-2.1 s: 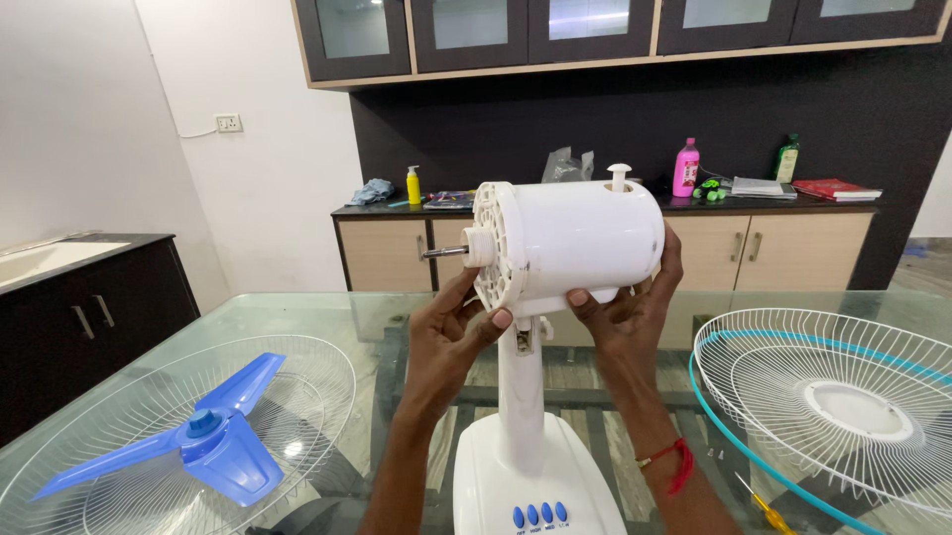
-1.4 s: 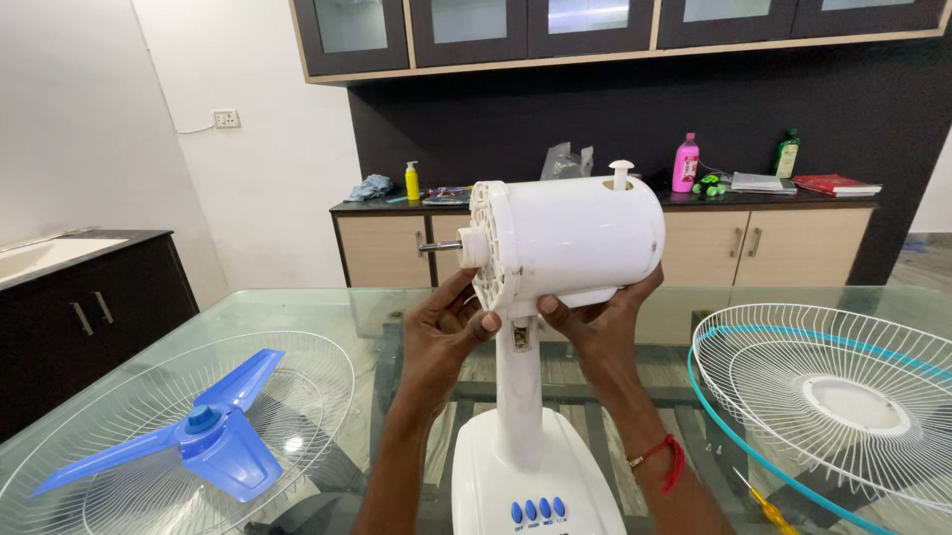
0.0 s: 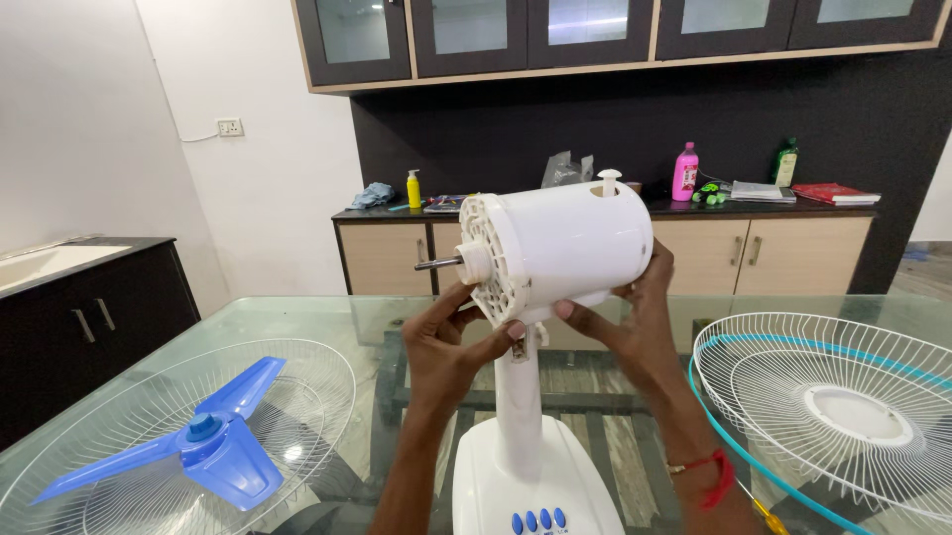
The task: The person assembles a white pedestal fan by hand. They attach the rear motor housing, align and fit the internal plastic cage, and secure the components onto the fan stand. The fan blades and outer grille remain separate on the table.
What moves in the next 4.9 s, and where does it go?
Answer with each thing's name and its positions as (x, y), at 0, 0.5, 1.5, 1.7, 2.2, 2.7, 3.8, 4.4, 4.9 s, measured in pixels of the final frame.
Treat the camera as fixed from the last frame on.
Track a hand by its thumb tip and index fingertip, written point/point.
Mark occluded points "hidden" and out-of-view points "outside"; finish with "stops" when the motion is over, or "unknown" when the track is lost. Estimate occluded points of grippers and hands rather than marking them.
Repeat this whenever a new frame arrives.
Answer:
white fan motor housing: (573, 244) (566, 223) (550, 204) (548, 201) (536, 200) (533, 194) (512, 201) stops
round white slotted plastic cage: (488, 260) (510, 262) (525, 259) stops
left hand: (519, 329)/(487, 273) (541, 327)/(506, 273) (493, 299)/(471, 275) (495, 299)/(471, 272) (502, 307)/(462, 238) (502, 299)/(466, 239) (502, 282)/(467, 248) (488, 282)/(465, 252) (485, 281)/(466, 251)
right hand: (553, 308)/(633, 229) (515, 258)/(621, 139) (536, 246)/(529, 184) (545, 246)/(527, 184) (543, 250)/(522, 186) (544, 243)/(517, 182) (524, 250)/(507, 189) (518, 239)/(506, 188) (520, 238)/(507, 191)

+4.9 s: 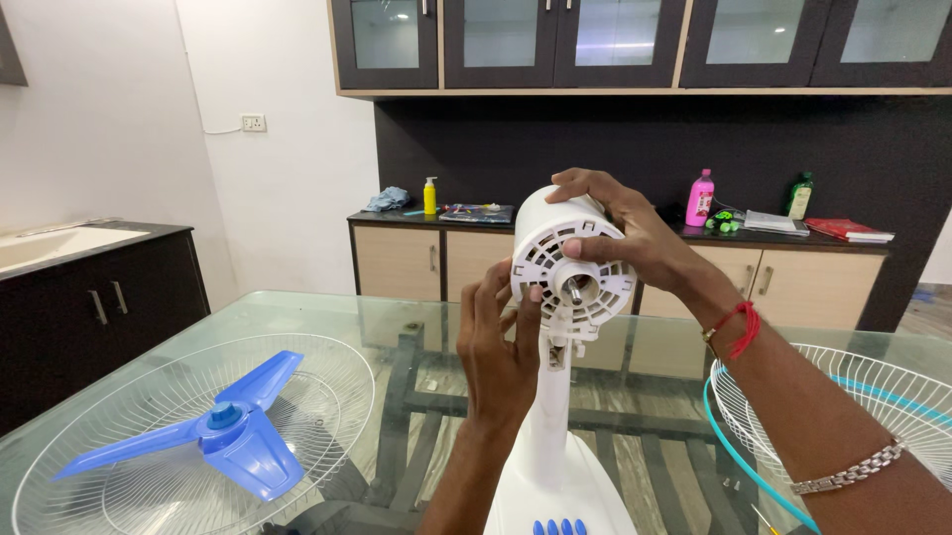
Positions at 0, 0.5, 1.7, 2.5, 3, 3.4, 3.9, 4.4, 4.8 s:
round white slotted plastic cage: (574, 276) (570, 277) (571, 276) (579, 277) (573, 277) (579, 273) (557, 270) (555, 270) (566, 273)
left hand: (533, 291)/(513, 259) (540, 291)/(514, 261) (534, 288)/(519, 269) (536, 303)/(521, 276) (538, 334)/(524, 308) (545, 331)/(530, 316) (548, 339)/(525, 325) (559, 336)/(526, 320) (546, 338)/(534, 326)
right hand: (567, 251)/(554, 205) (563, 251)/(552, 206) (615, 272)/(601, 204) (601, 316)/(613, 218) (581, 332)/(592, 317) (582, 335)/(594, 319) (587, 330)/(600, 303) (584, 338)/(587, 320) (592, 339)/(601, 323)

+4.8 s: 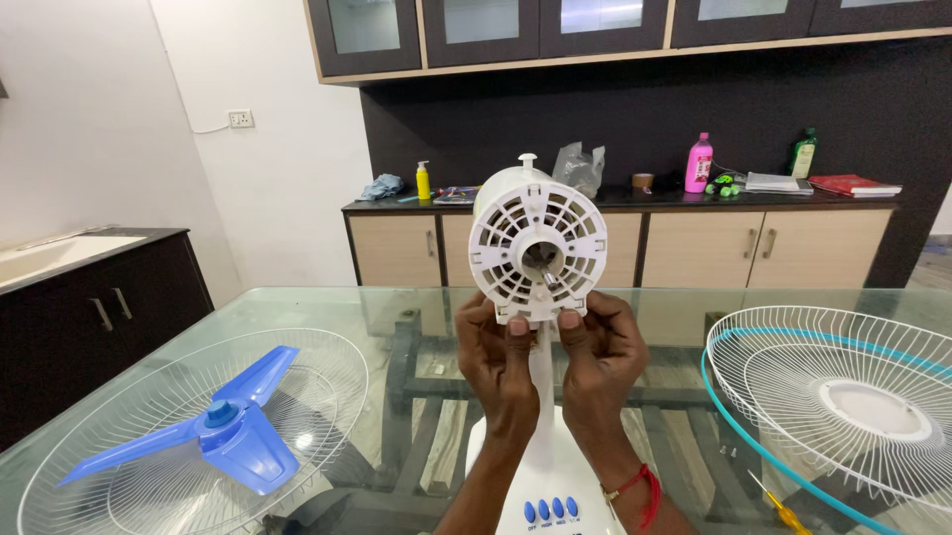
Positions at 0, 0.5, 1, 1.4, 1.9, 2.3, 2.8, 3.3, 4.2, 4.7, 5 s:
white fan motor housing: (524, 180) (522, 179) (535, 178) (544, 176) (558, 178) (551, 173) (546, 174) (545, 175) (563, 184) (570, 188) (571, 187)
left hand: (520, 318)/(509, 306) (506, 311)/(496, 297) (549, 305)/(486, 258) (564, 302)/(488, 257) (560, 301)/(498, 240) (568, 309)/(508, 245) (561, 309)/(514, 256) (557, 308)/(515, 257) (548, 305)/(510, 253) (556, 310)/(519, 260) (550, 304)/(511, 258)
right hand: (569, 315)/(578, 298) (559, 314)/(574, 307) (588, 295)/(602, 226) (578, 304)/(590, 217) (560, 317)/(589, 190) (563, 317)/(558, 166) (570, 323)/(558, 173) (556, 326)/(559, 172) (568, 300)/(600, 182) (578, 297)/(547, 255) (571, 291)/(551, 244)

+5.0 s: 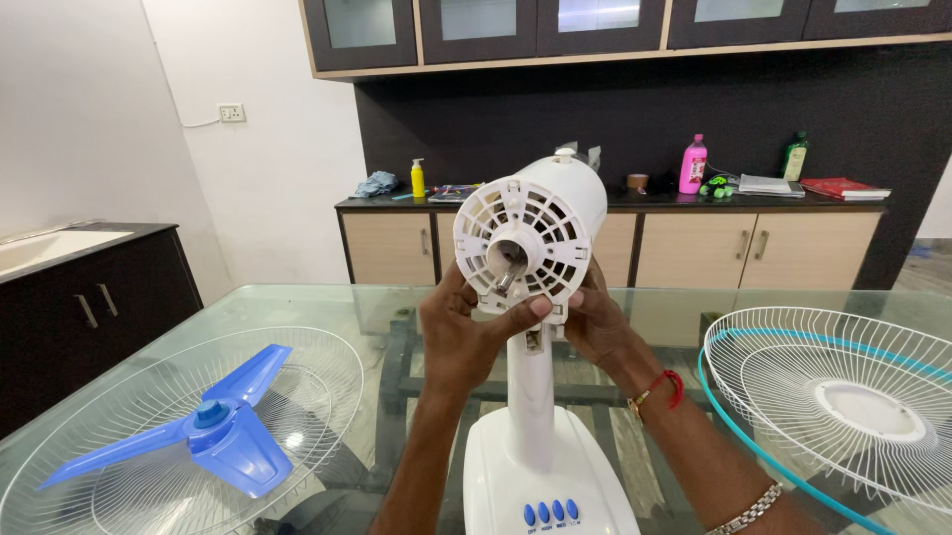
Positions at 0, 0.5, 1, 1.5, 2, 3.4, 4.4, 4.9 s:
white fan motor housing: (567, 186) (564, 180) (549, 175) (545, 173) (540, 173) (544, 170) (543, 175) (540, 176)
round white slotted plastic cage: (522, 248) (524, 242) (534, 241) (543, 241) (538, 242) (534, 241) (535, 245) (542, 246)
left hand: (545, 303)/(506, 257) (550, 295)/(505, 251) (559, 299)/(499, 239) (575, 315)/(504, 228) (571, 314)/(495, 229) (551, 310)/(508, 247) (546, 312)/(504, 250) (555, 315)/(481, 233)
right hand: (566, 291)/(546, 243) (584, 287)/(568, 236) (554, 309)/(584, 188) (558, 322)/(579, 168) (551, 318)/(564, 173) (568, 315)/(563, 163) (570, 316)/(574, 175) (544, 315)/(604, 183)

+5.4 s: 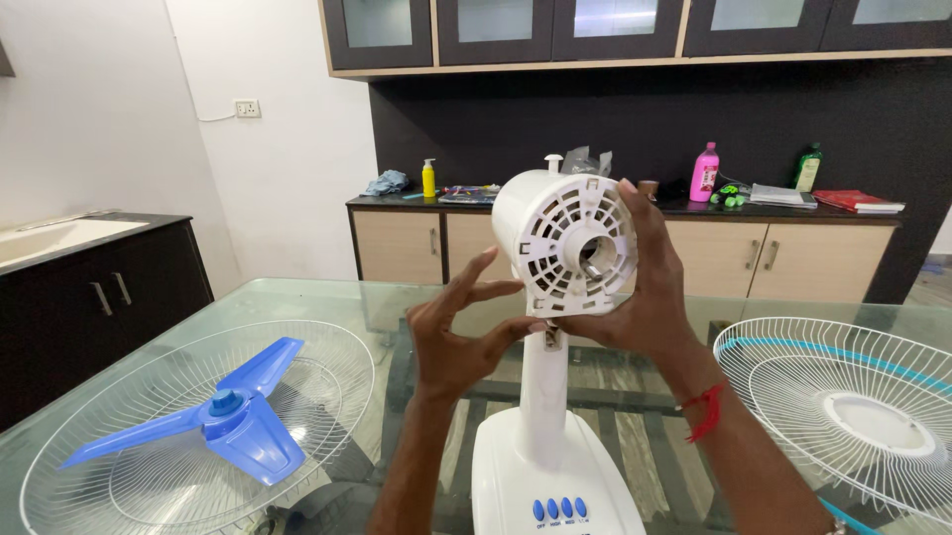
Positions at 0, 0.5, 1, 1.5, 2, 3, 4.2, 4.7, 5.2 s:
white fan motor housing: (522, 210) (506, 207) (507, 220) (508, 227) (510, 225) (516, 215) (519, 198) stops
round white slotted plastic cage: (580, 247) (553, 248) (551, 248) (559, 245) (566, 244) (568, 244) (565, 240) (563, 242) (556, 243)
left hand: (545, 328)/(495, 244) (514, 323)/(513, 184) (508, 314)/(524, 177) (515, 302)/(529, 174) (523, 304)/(534, 175) (539, 296)/(523, 170) (535, 293)/(520, 210) (528, 290)/(517, 217) (533, 298)/(509, 199)
right hand: (545, 316)/(627, 187) (548, 330)/(578, 169) (550, 333)/(548, 187) (555, 332)/(551, 180) (552, 325)/(567, 183) (554, 311)/(572, 180) (549, 314)/(564, 177) (551, 305)/(564, 179) (550, 316)/(563, 163)

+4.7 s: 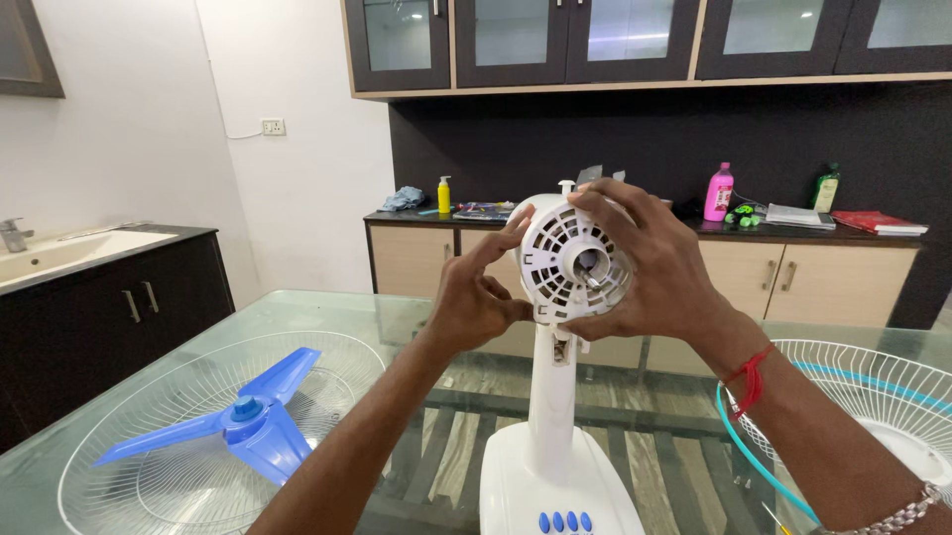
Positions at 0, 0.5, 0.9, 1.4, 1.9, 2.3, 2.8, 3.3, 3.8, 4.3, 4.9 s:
white fan motor housing: (531, 217) (531, 214) (544, 205) (542, 200) (536, 199) (536, 196) (529, 201) (534, 209) stops
round white slotted plastic cage: (574, 262) (567, 263) (567, 262) (566, 265) (569, 268) (571, 266) (568, 268) (566, 271) (563, 270) stops
left hand: (540, 308)/(530, 237) (545, 315)/(522, 220) (537, 270)/(518, 205) (545, 245)/(544, 201) (550, 242)/(552, 206) (551, 239)/(549, 204) (550, 242)/(549, 210) (553, 251)/(526, 213) (544, 262)/(516, 221) (547, 260)/(531, 220) (512, 251)/(515, 224)
right hand: (562, 323)/(575, 202) (561, 334)/(575, 186) (561, 337)/(597, 172) (594, 278)/(590, 209) (599, 232)/(586, 220) (608, 226)/(591, 212) (600, 218)/(585, 212) (592, 232)/(583, 208) (624, 228)/(582, 204) (601, 239)/(589, 201) (593, 235)/(576, 206)

